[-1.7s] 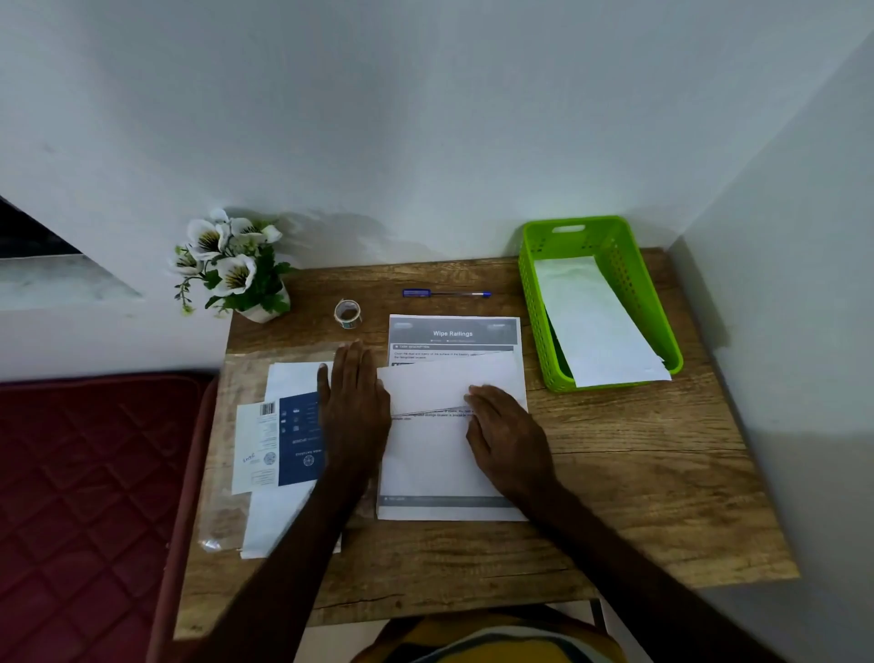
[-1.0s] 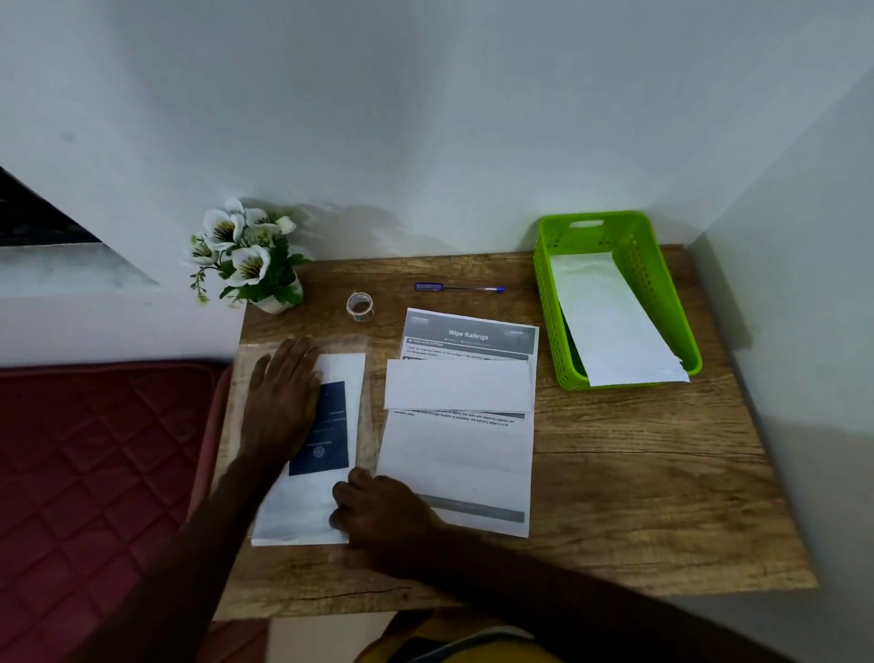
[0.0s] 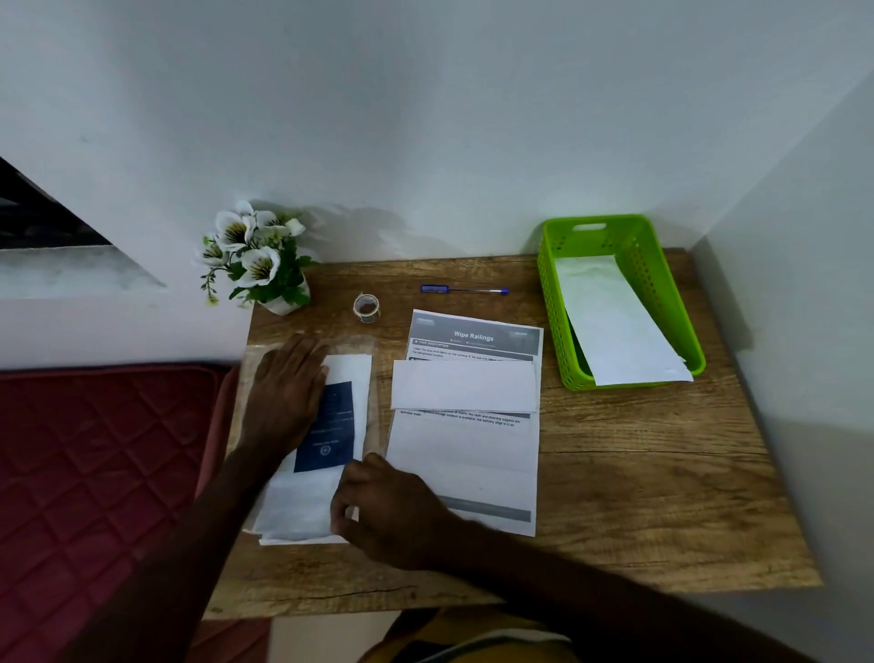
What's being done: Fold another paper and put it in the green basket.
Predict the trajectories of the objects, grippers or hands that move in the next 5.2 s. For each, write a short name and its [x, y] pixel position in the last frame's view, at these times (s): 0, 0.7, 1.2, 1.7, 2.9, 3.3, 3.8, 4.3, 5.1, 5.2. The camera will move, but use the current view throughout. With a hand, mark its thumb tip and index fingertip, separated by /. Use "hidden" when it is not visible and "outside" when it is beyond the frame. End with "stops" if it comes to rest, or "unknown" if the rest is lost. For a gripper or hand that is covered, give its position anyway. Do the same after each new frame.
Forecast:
white envelope: [306, 492] [285, 505] [373, 387] [394, 411] [370, 389] [368, 386] [371, 387] [353, 380] stops
left hand: [319, 370]/[319, 346] [316, 372]/[317, 346] [314, 334]/[327, 363] [344, 374]/[344, 377] [374, 384]/[360, 362] [441, 430]/[399, 392] [443, 434]/[400, 388] [425, 428]/[397, 393] [421, 421]/[404, 409] [419, 419]/[405, 413]
right hand: [335, 517]/[337, 510] [358, 467]/[357, 469] [480, 306]/[473, 310] [485, 341]/[478, 343] [476, 391]/[487, 394] [498, 397]/[525, 342] [498, 406]/[514, 342] [494, 381]/[502, 366] [507, 377]/[508, 382] [504, 367]/[506, 371]

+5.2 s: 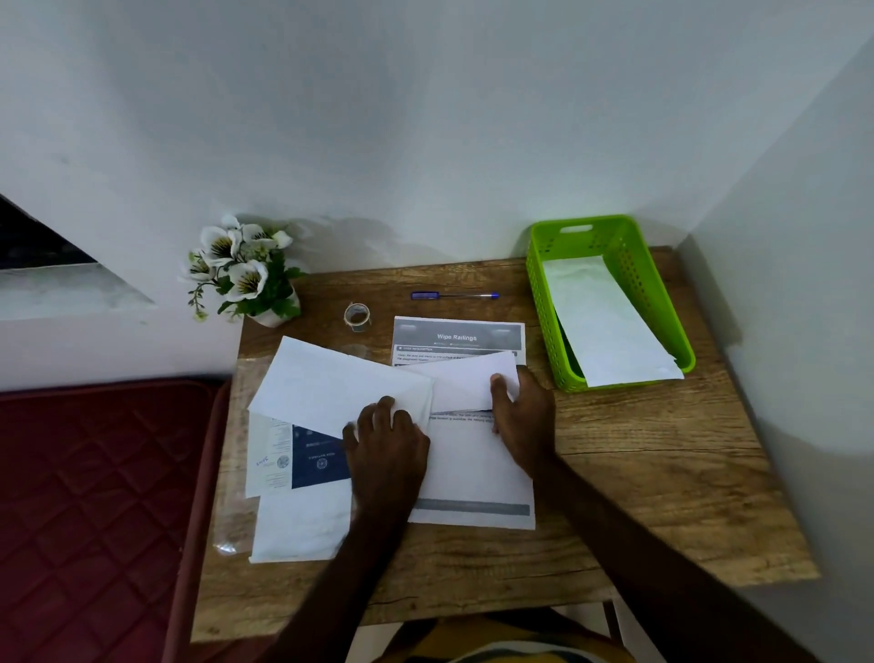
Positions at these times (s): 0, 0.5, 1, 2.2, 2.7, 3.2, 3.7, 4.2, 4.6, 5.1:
folded white paper: [457, 383] [459, 365] [475, 398] [473, 398] [453, 411] [452, 412] [440, 402] [435, 408] [435, 392] hidden
printed paper sheets: [460, 422] [460, 412] [461, 446] stops
left hand: [414, 428]/[399, 422] [406, 433]/[396, 436] [399, 427]/[399, 436] [402, 418]/[398, 426] [405, 418]/[401, 425] [405, 419]/[402, 427] [408, 415]/[401, 423] [414, 416]/[405, 421] [422, 412]/[417, 422] [423, 414]/[417, 421]
right hand: [496, 371]/[498, 375] [510, 354]/[503, 347] [536, 378]/[528, 393] [532, 388]/[526, 388] [496, 406]/[498, 391] [505, 409]/[502, 414] [481, 400]/[475, 404] [451, 410]/[448, 412] [431, 405]/[431, 404] [460, 394]/[460, 389]

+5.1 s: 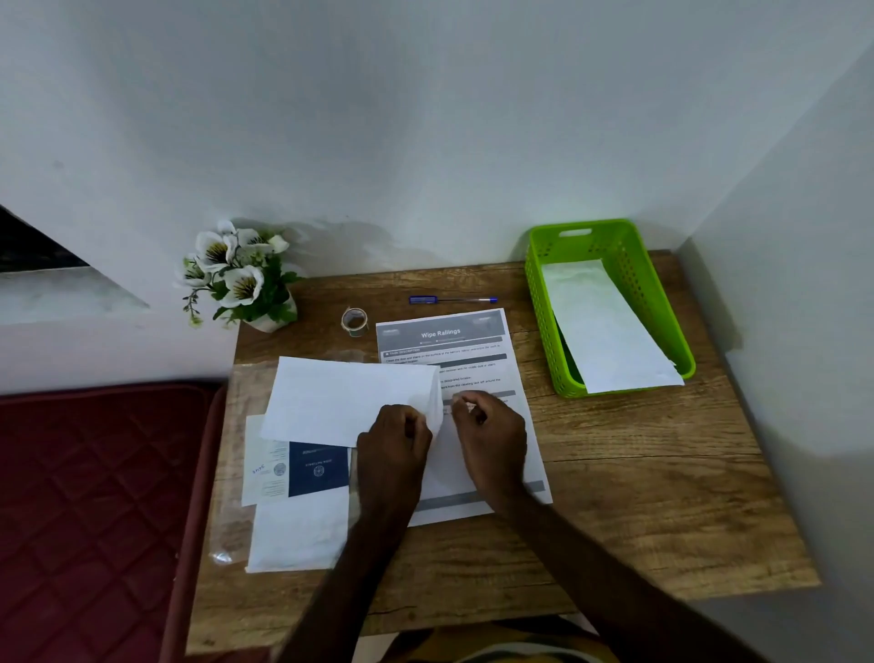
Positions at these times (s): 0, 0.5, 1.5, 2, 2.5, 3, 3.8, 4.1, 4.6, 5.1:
white envelope: [351, 402] [376, 407] stops
left hand: [422, 420]/[415, 427] [443, 427]/[443, 437] [448, 465]/[451, 432] [448, 468]/[450, 441] [447, 467]/[450, 439] [455, 473]/[450, 442] [436, 410]/[432, 397] [359, 334]/[335, 329] [371, 320]/[343, 320] [369, 328]/[359, 332]
right hand: [458, 400]/[459, 395] [476, 414]/[467, 409] [465, 432]/[460, 403] [461, 425]/[459, 388] [465, 442]/[456, 420] [460, 422]/[462, 391] stops

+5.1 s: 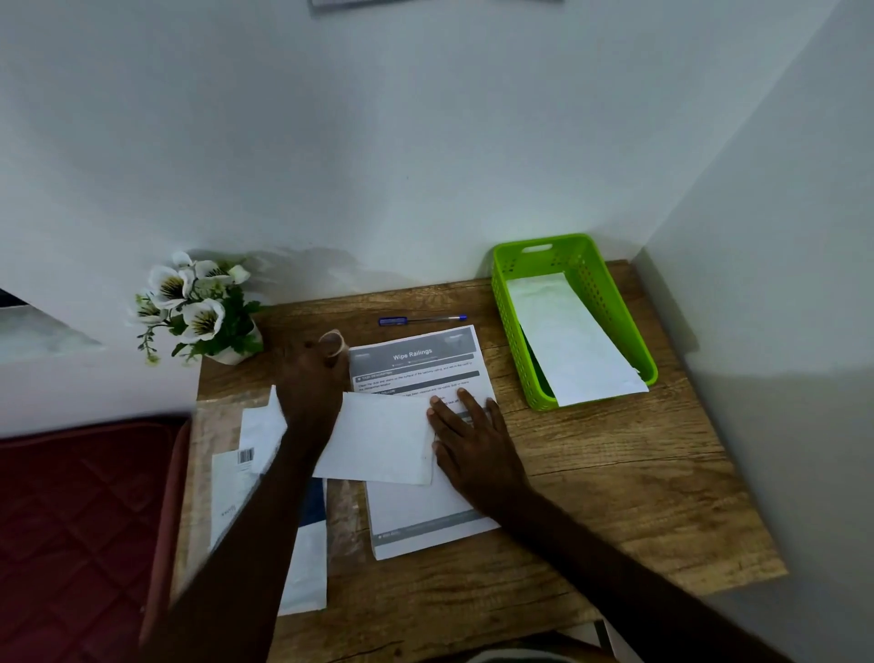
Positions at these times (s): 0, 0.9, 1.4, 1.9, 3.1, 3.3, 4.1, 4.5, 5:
small roll of stamps: [332, 343] [419, 400] [418, 401] [373, 350] stops
small postage stamp: hidden [430, 389] [450, 380] [451, 381] [442, 429] [439, 433] [442, 444] [436, 433] [428, 469]
left hand: [338, 354]/[329, 358] [410, 417]/[411, 393] [408, 416]/[411, 396] [371, 369]/[364, 362] [436, 424]/[439, 434] [425, 428]/[430, 429] [405, 426]/[404, 424] [432, 447]/[434, 444] [423, 458]/[415, 465]
right hand: [436, 444]/[434, 413] [435, 387]/[432, 381] [451, 381]/[454, 379] [458, 385]/[455, 391] [446, 446]/[452, 433] [442, 448]/[452, 432] [445, 441]/[444, 442] [444, 438]/[433, 438] [435, 456]/[435, 455]

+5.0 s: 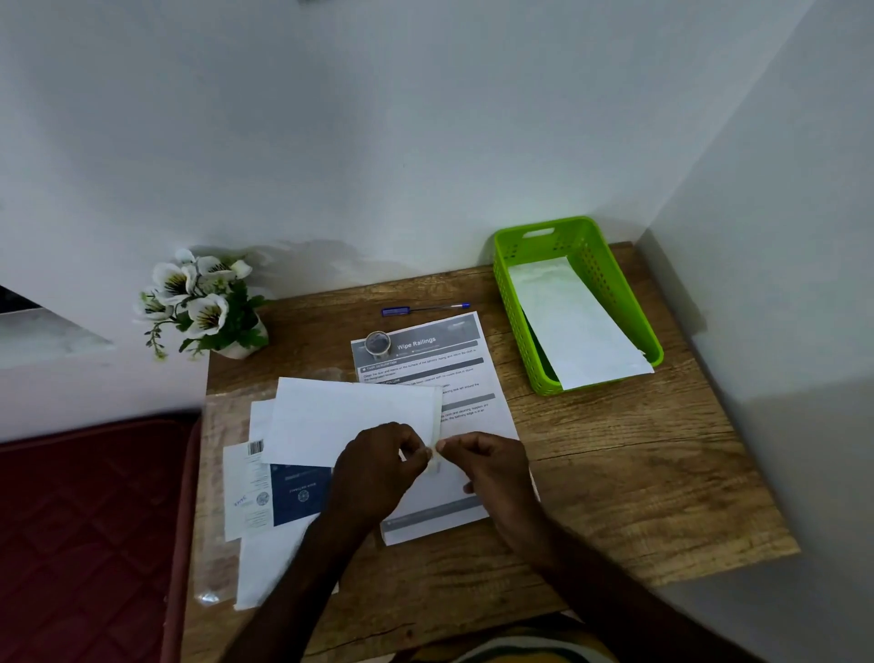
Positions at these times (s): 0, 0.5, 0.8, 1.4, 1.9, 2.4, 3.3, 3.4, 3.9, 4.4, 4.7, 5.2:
small postage stamp: [434, 455] [424, 462] [423, 461] [423, 460] [421, 461] [419, 461] [416, 461] [415, 462] [414, 460] [416, 461] [424, 463] [424, 463]
left hand: [428, 445]/[421, 452] [418, 455]/[409, 464] [417, 454]/[407, 461] [416, 453]/[406, 460] [417, 454]/[408, 462] [412, 451]/[398, 462] [413, 449]/[390, 457] [410, 452]/[389, 457] [406, 454]/[389, 459] [405, 455]/[387, 459] [406, 420]/[390, 415] [430, 400]/[413, 390]
right hand: [440, 442]/[440, 441] [430, 457]/[434, 472] [428, 456]/[432, 470] [430, 454]/[436, 468] [426, 454]/[434, 468] [428, 453]/[442, 465] [419, 460]/[441, 463] [418, 458]/[441, 463] [422, 453]/[439, 463] [427, 464]/[441, 465] stops

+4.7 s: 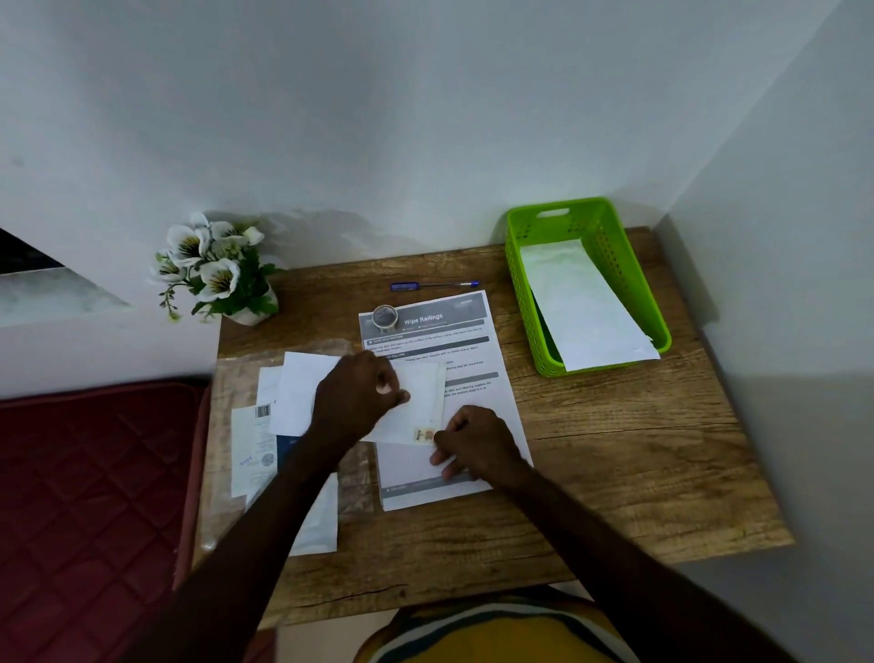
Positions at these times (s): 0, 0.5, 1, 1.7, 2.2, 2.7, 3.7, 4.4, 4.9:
white envelope: [359, 399] [356, 398] [371, 401] [394, 386] [407, 383] [434, 399] [435, 404] [456, 363] [664, 232]
small postage stamp: [425, 435] [425, 435] [451, 422] [465, 379] [477, 346] [472, 310] [467, 317] [469, 265] hidden
left hand: [409, 393]/[393, 387] [434, 374]/[417, 364] [431, 356]/[423, 362] [429, 295]/[423, 317] [420, 281]/[418, 313] [395, 296]/[406, 307] [392, 301]/[402, 312] [379, 280]/[401, 290] [391, 366]/[413, 373]
right hand: [433, 433]/[445, 435] [431, 434]/[443, 439] [455, 375]/[454, 380] [463, 355]/[450, 360] [480, 324]/[462, 322] [466, 313]/[451, 326] [463, 327]/[453, 318] [497, 426]/[494, 415] [688, 317]/[689, 278]

